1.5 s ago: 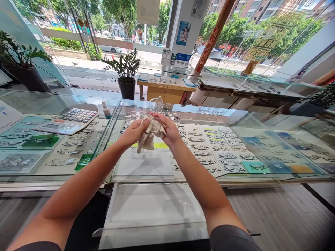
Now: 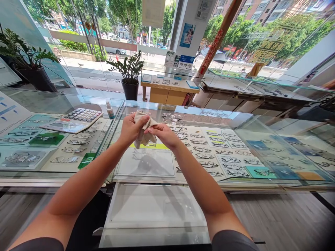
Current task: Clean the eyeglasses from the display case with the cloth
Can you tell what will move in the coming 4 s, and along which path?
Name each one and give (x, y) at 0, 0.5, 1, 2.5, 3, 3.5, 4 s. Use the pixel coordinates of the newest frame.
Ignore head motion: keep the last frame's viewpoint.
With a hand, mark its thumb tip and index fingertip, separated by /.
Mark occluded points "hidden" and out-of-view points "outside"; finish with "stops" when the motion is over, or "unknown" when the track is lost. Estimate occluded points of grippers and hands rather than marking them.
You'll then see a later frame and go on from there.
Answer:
left hand: (150, 115)/(146, 123) (149, 123)/(150, 122) (154, 122)/(149, 122) (149, 116)/(148, 123) (153, 118)/(146, 123) (155, 126)/(151, 120) (148, 114)/(146, 123)
right hand: (147, 129)/(144, 133) (154, 124)/(154, 130) (150, 129)/(149, 133) (154, 126)/(154, 130) (150, 130)/(148, 134) (154, 125)/(153, 130) (152, 127)/(151, 131)

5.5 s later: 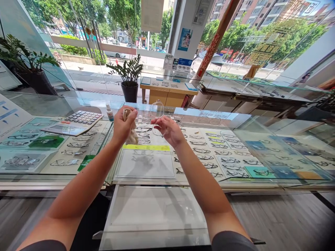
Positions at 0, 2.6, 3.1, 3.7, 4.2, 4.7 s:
beige cleaning cloth: (130, 130) hidden (121, 70) (120, 67) stops
clear-framed eyeglasses: (158, 119) (159, 53) stops
right hand: (160, 118)/(158, 123) (172, 76)/(190, 47) (176, 79)/(191, 48) (173, 76)/(189, 46) (175, 78)/(190, 45) (174, 78)/(186, 50)

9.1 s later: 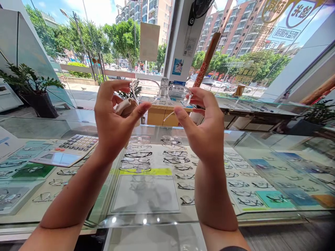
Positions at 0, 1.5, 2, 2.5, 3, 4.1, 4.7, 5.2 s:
beige cleaning cloth: (126, 108) (127, 114) (124, 112) (126, 111) (132, 116) (134, 129) (141, 128) (140, 133)
clear-framed eyeglasses: (162, 94) (156, 96) (154, 96) (155, 97) (158, 97) (160, 116) (161, 108) (161, 113)
left hand: (149, 112)/(131, 86) (149, 115)/(116, 85) (148, 111)/(118, 82) (151, 113)/(122, 83) (150, 112)/(129, 82) (158, 119)/(153, 95) (165, 116)/(160, 120) (165, 117)/(158, 121)
right hand: (175, 110)/(185, 89) (182, 98)/(176, 86) (185, 98)/(179, 86) (189, 99)/(182, 83) (189, 98)/(181, 87) (159, 117)/(161, 121) (158, 112)/(159, 115) (159, 118)/(159, 122)

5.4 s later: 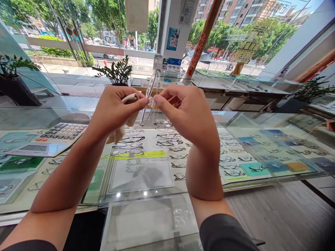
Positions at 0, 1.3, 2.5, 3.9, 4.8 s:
beige cleaning cloth: (127, 117) (139, 149) (147, 129) (123, 120) (126, 118)
black-framed eyeglasses with tag: (164, 125) (164, 125) (169, 119) (151, 87) (153, 95)
left hand: (152, 101)/(147, 106) (170, 150)/(170, 150) (164, 119)/(160, 127) (153, 88)/(147, 98) (154, 94)/(152, 103)
right hand: (151, 98)/(162, 111) (164, 95)/(203, 115) unknown

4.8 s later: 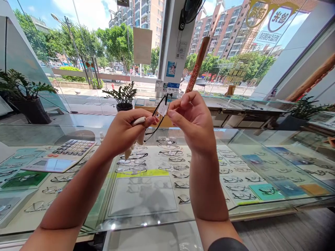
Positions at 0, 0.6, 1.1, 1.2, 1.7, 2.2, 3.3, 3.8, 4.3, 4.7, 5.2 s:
beige cleaning cloth: (136, 137) (134, 137) (136, 135) (136, 135) (135, 133) (132, 127) (127, 118) (135, 121) stops
black-framed eyeglasses with tag: (158, 117) (149, 104) (154, 107) (154, 107) (151, 103) (132, 99) (142, 101) (151, 107) stops
left hand: (159, 118)/(157, 124) (150, 106)/(149, 115) (155, 109)/(151, 116) (156, 110)/(152, 117) (152, 107)/(150, 113) (131, 95)/(135, 101) (142, 105)/(145, 110) (153, 110)/(151, 116) (156, 115)/(153, 119) (154, 113)/(151, 117) (152, 112)/(150, 117)
right hand: (165, 111)/(179, 103) (151, 127)/(167, 116) (151, 129)/(165, 119) (152, 129)/(166, 119) (153, 122)/(170, 116) (160, 111)/(176, 110) (153, 135)/(155, 131) (152, 113)/(172, 111) (151, 116)/(172, 112) (153, 113)/(172, 112) (172, 103)/(182, 107)

